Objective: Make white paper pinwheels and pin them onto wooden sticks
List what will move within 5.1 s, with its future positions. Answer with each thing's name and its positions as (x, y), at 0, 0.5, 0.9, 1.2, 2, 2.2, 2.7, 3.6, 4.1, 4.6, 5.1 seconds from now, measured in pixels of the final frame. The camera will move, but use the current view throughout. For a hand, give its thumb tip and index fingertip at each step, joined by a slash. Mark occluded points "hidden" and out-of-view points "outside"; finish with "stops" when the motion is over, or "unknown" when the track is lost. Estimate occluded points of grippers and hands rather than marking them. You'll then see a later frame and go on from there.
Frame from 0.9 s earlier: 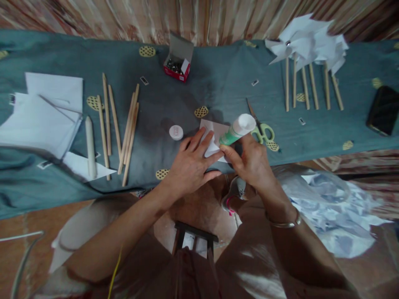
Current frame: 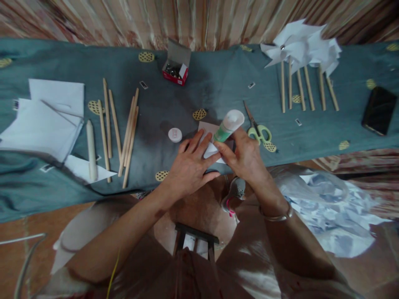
green and white glue stick: (228, 126) (233, 131) (268, 124) (258, 132) (224, 137) (223, 138) (218, 139) (166, 120) stops
white glue stick cap: (175, 135) (175, 135) (175, 135) (176, 139) (185, 148) (184, 149) (186, 150) (145, 131) stops
white paper pinwheel sheet: (211, 143) (211, 143) (211, 143) (211, 143) (211, 143) (211, 143) (211, 143) (211, 143) (212, 143) (215, 144) (215, 153)
left hand: (216, 174)/(220, 154) (216, 173)/(220, 153) (206, 159)/(210, 135) (178, 141)/(181, 130) (189, 156)/(183, 140) (188, 156)/(182, 141) (188, 157)/(183, 142) (160, 131)/(157, 119) (217, 166)/(216, 159) (216, 167)/(216, 166) (215, 176)/(220, 169)
right hand: (215, 142)/(220, 136) (218, 147)/(224, 142) (271, 116)/(257, 124) (262, 124)/(250, 131) (228, 139)/(221, 136) (224, 139)/(219, 137) (216, 141)/(210, 143) (235, 151)/(224, 142) (234, 157)/(222, 150) (229, 166)/(225, 157) (224, 166)/(222, 166)

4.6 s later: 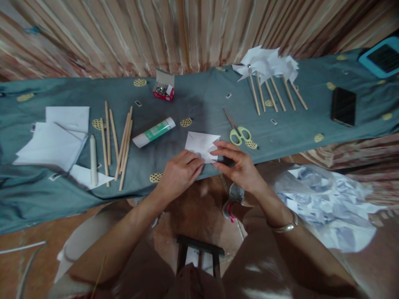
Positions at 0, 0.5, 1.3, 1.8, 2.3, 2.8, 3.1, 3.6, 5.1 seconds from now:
white paper pinwheel sheet: (203, 147) (202, 153) (204, 152) (204, 152) (204, 149) (202, 148) (203, 148) (201, 149) (203, 156)
left hand: (202, 166)/(204, 165) (203, 173)/(207, 167) (202, 172)/(207, 170) (202, 171)/(207, 169) (202, 169)/(208, 169) (201, 171)/(207, 168) (202, 170)/(206, 168) (190, 160)/(196, 157) (200, 176)/(206, 169)
right hand: (215, 164)/(210, 156) (210, 164)/(209, 164) (210, 164)/(210, 164) (210, 164)/(209, 162) (210, 164)/(203, 158) (213, 167)/(201, 158) (213, 167)/(201, 157) (221, 161)/(211, 151) (210, 167)/(207, 168)

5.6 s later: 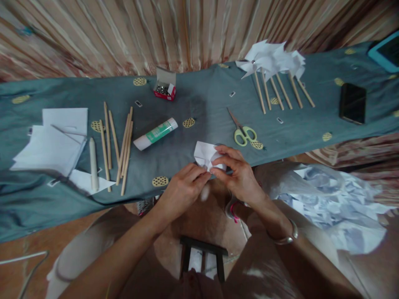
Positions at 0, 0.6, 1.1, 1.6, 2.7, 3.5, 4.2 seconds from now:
left hand: (206, 181)/(211, 178) (208, 180)/(213, 177) (203, 173)/(207, 171) (206, 174)/(210, 174) (203, 168)/(208, 169) stops
right hand: (213, 169)/(212, 167) (214, 169)/(212, 166) (218, 164)/(215, 159) (212, 168)/(210, 169) (214, 164)/(208, 162) (214, 168)/(204, 161) (223, 162)/(212, 150)

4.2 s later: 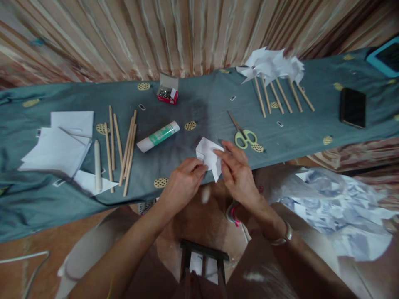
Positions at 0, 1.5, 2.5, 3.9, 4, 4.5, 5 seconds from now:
white paper pinwheel sheet: (209, 158) (203, 162) (198, 159) (199, 159) (198, 159) (199, 157) (196, 163)
left hand: (203, 172)/(206, 171) (199, 180)/(200, 179) (197, 182)/(202, 178) (198, 181)/(201, 177) (198, 181)/(201, 178) (197, 179)/(202, 174) (188, 172)/(192, 167)
right hand: (224, 164)/(213, 153) (213, 175)/(210, 176) (206, 166)/(203, 167) (208, 170)/(198, 166) (207, 171)/(198, 166) (213, 173)/(200, 163) (218, 166)/(208, 156)

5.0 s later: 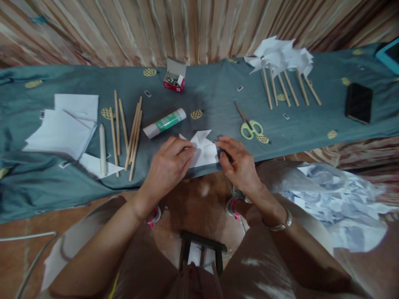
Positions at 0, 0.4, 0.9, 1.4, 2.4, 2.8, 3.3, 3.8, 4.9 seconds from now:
left hand: (194, 157)/(197, 153) (201, 165)/(201, 165) (199, 165)/(199, 167) (200, 167)/(199, 169) (201, 169)/(205, 164) (201, 168)/(203, 166) stops
right hand: (223, 153)/(213, 144) (223, 157)/(210, 150) (222, 164)/(213, 156) (215, 162)/(211, 162) (205, 156)/(205, 150) (210, 158)/(210, 159) (209, 159)/(208, 159) (209, 160)/(208, 159) (209, 161)/(207, 162)

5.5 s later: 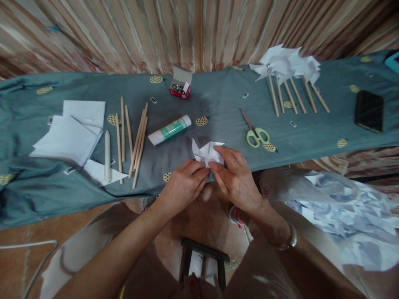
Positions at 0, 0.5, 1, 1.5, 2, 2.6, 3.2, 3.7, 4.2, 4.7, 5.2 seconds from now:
right hand: (215, 171)/(208, 167) (214, 170)/(205, 164) (212, 169)/(204, 161) (210, 169)/(202, 160) (212, 169)/(205, 159) (215, 166)/(204, 160) (205, 165)/(197, 161) (211, 165)/(200, 160) (224, 161)/(215, 148) (219, 163)/(216, 157) (216, 167)/(211, 161)

